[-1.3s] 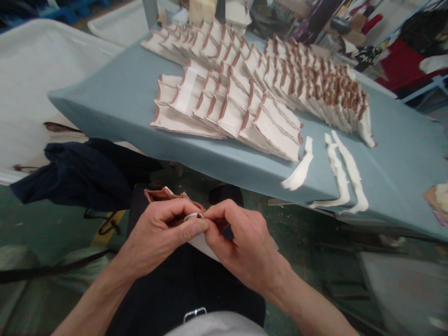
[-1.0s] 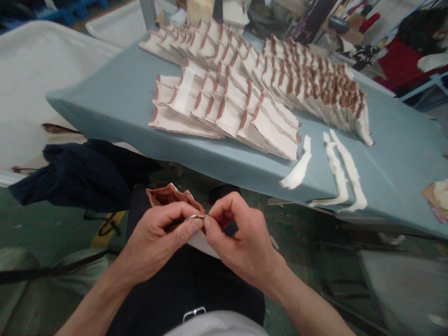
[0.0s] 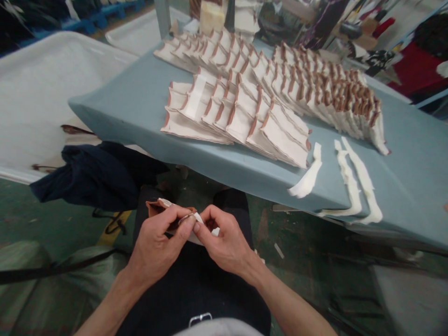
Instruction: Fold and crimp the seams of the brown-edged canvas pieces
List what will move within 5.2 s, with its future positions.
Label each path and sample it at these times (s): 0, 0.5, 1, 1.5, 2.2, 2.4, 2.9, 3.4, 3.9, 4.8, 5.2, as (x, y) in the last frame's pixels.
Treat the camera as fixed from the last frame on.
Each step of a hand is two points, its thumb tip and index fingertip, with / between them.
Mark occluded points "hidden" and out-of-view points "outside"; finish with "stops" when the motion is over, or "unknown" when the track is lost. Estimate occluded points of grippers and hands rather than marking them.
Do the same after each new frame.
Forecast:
brown-edged canvas piece: (190, 222) (189, 229) (197, 233) (203, 215) (190, 219) (191, 219) (193, 238) (193, 243) (193, 252) (190, 255) (194, 253)
left hand: (193, 217)/(195, 222) (193, 226)/(191, 236) (196, 230)/(191, 248) (198, 201)/(188, 223) (176, 206)/(182, 211) (169, 196)/(172, 208) (179, 204)/(180, 217) (184, 207)/(181, 222) (196, 211)/(186, 231) (188, 224)/(182, 236) (189, 223)/(181, 245)
right hand: (192, 224)/(200, 232) (191, 235)/(200, 243) (191, 239)/(202, 248) (196, 229)/(207, 236) (191, 215)/(197, 211) (189, 201)/(186, 188) (184, 202)/(186, 201) (193, 196)/(199, 207) (201, 194)/(205, 210) (198, 214)/(192, 220) (198, 211)/(201, 220)

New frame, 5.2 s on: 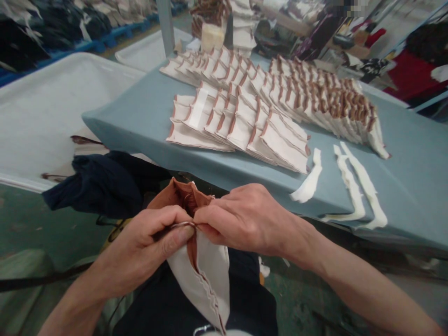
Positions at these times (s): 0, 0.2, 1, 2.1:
brown-edged canvas piece: (200, 256) (203, 255) (206, 258) (215, 261)
left hand: (195, 227)/(187, 248) (197, 230)/(188, 253) (196, 226)/(189, 243) (203, 216)/(193, 233)
right hand: (203, 215)/(206, 224) (207, 216)/(210, 226) (207, 219)/(212, 227) (196, 234)/(221, 221)

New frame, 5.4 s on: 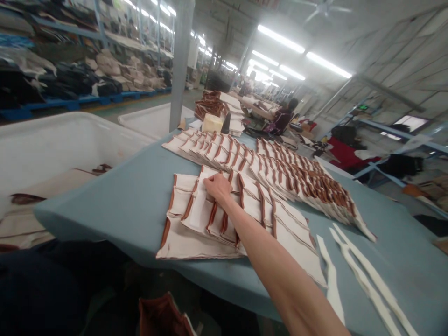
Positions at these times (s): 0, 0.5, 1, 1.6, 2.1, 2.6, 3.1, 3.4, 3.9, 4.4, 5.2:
white fabric strip: (202, 196) (200, 193) (233, 299) outside outside outside outside outside outside outside outside
right hand: (205, 181)/(210, 178) (202, 168)/(204, 169) (243, 310)/(239, 284) unknown

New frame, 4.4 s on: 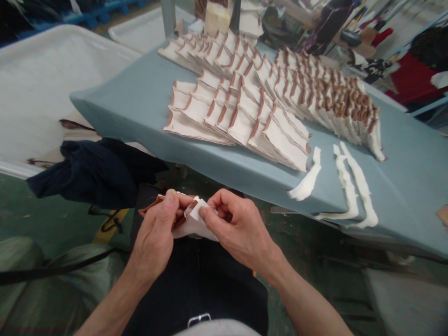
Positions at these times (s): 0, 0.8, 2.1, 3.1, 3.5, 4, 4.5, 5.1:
brown-edged canvas piece: (188, 224) (192, 218) (197, 230) (202, 229) (199, 231) (200, 226) (193, 222) (194, 223)
white fabric strip: (200, 212) (202, 209) (199, 214) (208, 209) (208, 208) (211, 207) (213, 211) (206, 208)
left hand: (174, 191)/(195, 211) (199, 205)/(200, 213) (187, 203)/(181, 210) (210, 209)/(204, 212) (209, 206)/(207, 208) (199, 206)/(203, 215) (191, 199)/(196, 206) (195, 202)/(192, 212)
right hand: (202, 211)/(210, 218) (198, 210)/(210, 219) (195, 204)/(203, 206) (209, 205)/(208, 208) (195, 219)/(199, 208) (213, 198)/(212, 204) (207, 212)/(212, 218) (207, 201)/(214, 215)

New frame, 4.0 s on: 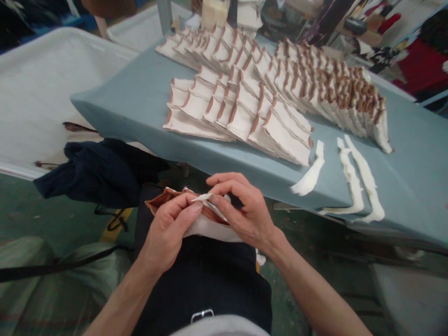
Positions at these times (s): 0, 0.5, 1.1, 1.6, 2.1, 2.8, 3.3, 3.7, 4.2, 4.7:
brown-edged canvas piece: (200, 222) (193, 218) (194, 219) (194, 219) (192, 219) (193, 220) (194, 219) (195, 218) (194, 218) (190, 213)
white fabric strip: (210, 203) (212, 207) (206, 204) (203, 204) (202, 204) (200, 201) (203, 203) (205, 203) (205, 204) (205, 208)
left hand: (199, 202)/(204, 212) (191, 195)/(197, 202) (194, 198)/(192, 208) (196, 201)/(192, 207) (195, 200)/(193, 206) (194, 196)/(192, 202) (204, 203)/(197, 201) (202, 209)/(198, 200) (204, 207)/(198, 199) (200, 202)/(197, 202)
right hand: (212, 194)/(211, 200) (206, 208)/(211, 214) (207, 197)/(214, 211) (202, 197)/(212, 212) (203, 197)/(210, 211) (204, 195)/(208, 207) (202, 198)/(210, 209) stops

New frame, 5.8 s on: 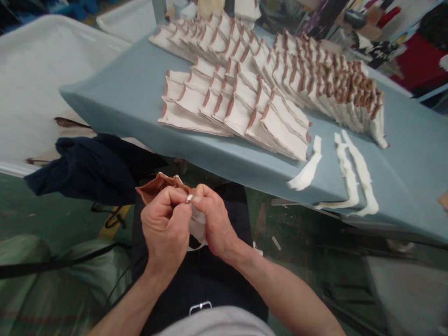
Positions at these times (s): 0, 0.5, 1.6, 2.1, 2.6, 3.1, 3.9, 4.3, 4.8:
brown-edged canvas piece: (183, 203) (190, 212) (187, 218) (189, 220) (192, 217) (193, 215) (187, 211) (198, 216) (197, 228)
white fabric strip: (197, 222) (206, 209) (197, 222) (206, 214) (206, 212) (205, 211) (208, 215) (221, 242) (219, 257)
left hand: (191, 204)/(190, 215) (193, 206)/(193, 201) (189, 205)/(177, 225) (168, 192)/(189, 220) (193, 207)/(190, 218) (194, 198)/(189, 218) (185, 180)/(185, 195) (209, 189)/(222, 193) (207, 198)/(210, 208)
right hand: (189, 198)/(202, 209) (195, 217)/(204, 213) (198, 229)/(200, 233) (201, 223)/(208, 224) (203, 221)/(207, 224) (203, 218)/(207, 218) (235, 246)/(234, 250) (219, 224)/(222, 173) (191, 228)/(220, 209)

